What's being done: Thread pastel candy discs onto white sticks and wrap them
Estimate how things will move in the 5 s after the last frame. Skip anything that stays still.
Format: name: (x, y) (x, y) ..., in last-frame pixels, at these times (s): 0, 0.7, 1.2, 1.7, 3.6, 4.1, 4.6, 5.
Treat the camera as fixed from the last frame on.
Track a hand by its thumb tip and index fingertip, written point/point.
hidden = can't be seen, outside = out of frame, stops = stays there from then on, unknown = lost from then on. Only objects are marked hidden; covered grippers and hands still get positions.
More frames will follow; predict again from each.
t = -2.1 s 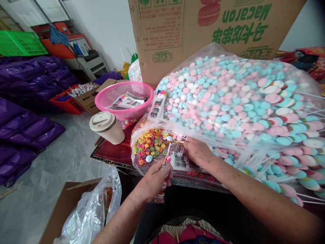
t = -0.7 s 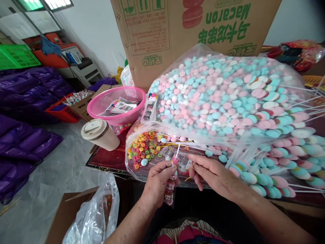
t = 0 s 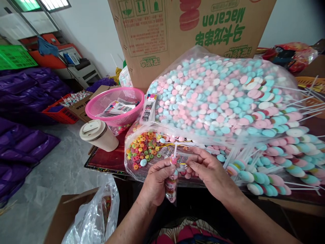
candy skewer in printed wrapper: (172, 182) (174, 186) (174, 186) (180, 185) (192, 148) hidden hidden hidden
clear printed wrapper: hidden hidden hidden hidden hidden (196, 163) (193, 160) (211, 176)
left hand: (178, 166)/(178, 165) (182, 170)/(179, 170) (181, 170)/(180, 171) (187, 174)/(189, 184) unknown
right hand: (186, 162)/(185, 150) (190, 171)/(178, 159) (194, 172)/(191, 178) (186, 171)/(180, 149) (188, 183)/(200, 191) unknown

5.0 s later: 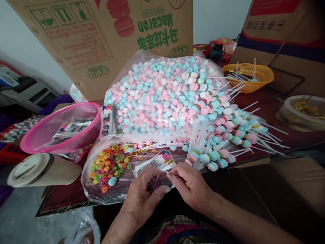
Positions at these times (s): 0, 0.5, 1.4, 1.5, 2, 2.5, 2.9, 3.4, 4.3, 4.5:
clear printed wrapper: (161, 179) (179, 169) (159, 168) (158, 168) (157, 172) (160, 178) (159, 184) (164, 183) (153, 165) (153, 171)
pastel candy skewer: (193, 156) (193, 156) (189, 140) (187, 146) (185, 155) (177, 172) (176, 174) (177, 174) (165, 164) (165, 167)
left hand: (165, 184)/(164, 177) (173, 173)/(173, 183) (152, 171)/(159, 165) (152, 171)/(159, 165) (152, 172)/(159, 171) (173, 190)/(167, 178) (174, 203)/(168, 193) (181, 206)/(176, 187) (157, 174)/(157, 157) (156, 184)/(157, 179)
right hand: (170, 175)/(172, 184) (186, 170)/(182, 164) (214, 132)/(207, 135) (215, 135)/(205, 137) (212, 146)/(202, 150) (204, 158)/(198, 165) (203, 158)/(192, 162) (200, 162)/(194, 167) (187, 164)/(182, 167) (190, 161)/(182, 163)

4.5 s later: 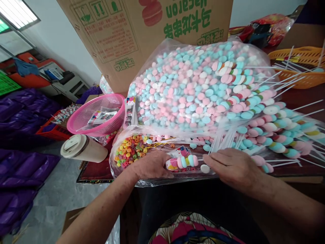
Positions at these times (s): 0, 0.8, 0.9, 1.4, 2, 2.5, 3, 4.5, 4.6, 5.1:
clear printed wrapper: (172, 164) (179, 162) (180, 164) (182, 170) (183, 167) (187, 170) (179, 164) (178, 163) (179, 163) (169, 173)
pastel candy skewer: (183, 162) (183, 162) (183, 165) (184, 171) (181, 167) (177, 166) (174, 165) (173, 165) (174, 165) (166, 183)
left hand: (174, 177)/(175, 172) (174, 164)/(174, 158) (176, 162)/(174, 156) (189, 176)/(185, 168) (190, 179)/(189, 170) (190, 177)/(186, 173) (177, 174)/(181, 166) (177, 165)/(181, 168) (178, 164)/(181, 168) (175, 169)/(180, 174)
right hand: (214, 161)/(203, 162) (210, 166)/(207, 173) (209, 170)/(205, 176) (208, 174)/(203, 180) (209, 168)/(199, 172) (199, 169)/(199, 175) (203, 161)/(214, 172) (188, 156)/(200, 165) (187, 155)/(198, 164) (172, 164)/(175, 174)

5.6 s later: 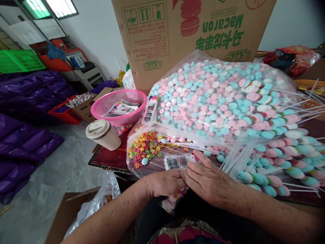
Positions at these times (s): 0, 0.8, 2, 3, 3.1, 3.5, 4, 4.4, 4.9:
clear printed wrapper: (173, 200) hidden (167, 185) (170, 188) (169, 190) (170, 193) (168, 193) (168, 192) hidden
pastel candy skewer: (173, 200) hidden (167, 185) (170, 188) (169, 190) (170, 193) (168, 193) (168, 192) hidden
gold twist tie: hidden (163, 147) (172, 163) (176, 163) (176, 164) (176, 164) (176, 166) (176, 163) hidden
right hand: (192, 182)/(184, 182) (170, 149)/(170, 153) (171, 168)/(173, 171) (173, 172)/(172, 170) (173, 173)/(171, 170) (175, 172)/(177, 173) (173, 172)/(176, 175) (181, 170)/(181, 180) (183, 160)/(180, 168)

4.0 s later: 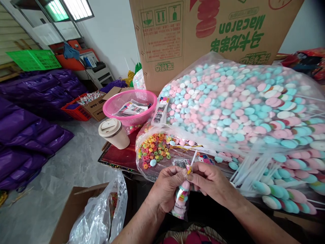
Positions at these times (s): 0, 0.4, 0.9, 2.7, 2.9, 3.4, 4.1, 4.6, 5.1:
clear printed wrapper: (193, 166) (193, 166) (193, 166) (209, 164) (210, 171) (221, 180) (220, 173) (231, 179) (223, 178)
pastel candy skewer: hidden hidden hidden hidden (310, 200) (310, 200) (286, 199) (280, 156) (272, 165)
left hand: (190, 172)/(187, 178) (194, 171)/(191, 178) (173, 156)/(176, 151) (207, 161)/(212, 163) (215, 179)/(219, 176) (222, 186)/(221, 183) (217, 175)/(224, 178) (225, 183)/(228, 186) (217, 176)/(209, 183)
right hand: (186, 177)/(188, 180) (194, 175)/(194, 186) (198, 165)/(195, 173) unknown

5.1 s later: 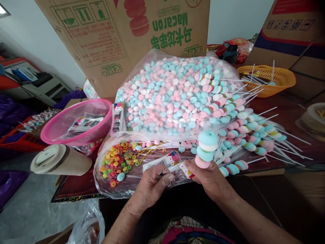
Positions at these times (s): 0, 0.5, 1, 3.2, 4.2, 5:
clear printed wrapper: (181, 172) (177, 170) (166, 165) hidden (178, 171) (172, 170)
pastel candy skewer: (207, 149) (201, 151) (200, 153) (195, 171) (181, 169) (176, 171)
left hand: (172, 175)/(169, 183) (169, 171)/(169, 178) (149, 172)/(153, 176) unknown
right hand: (183, 165)/(190, 173) (182, 161)/(187, 172) (223, 163)/(217, 161) (231, 165)/(220, 164) (203, 170)/(197, 175) (196, 171)/(194, 177)

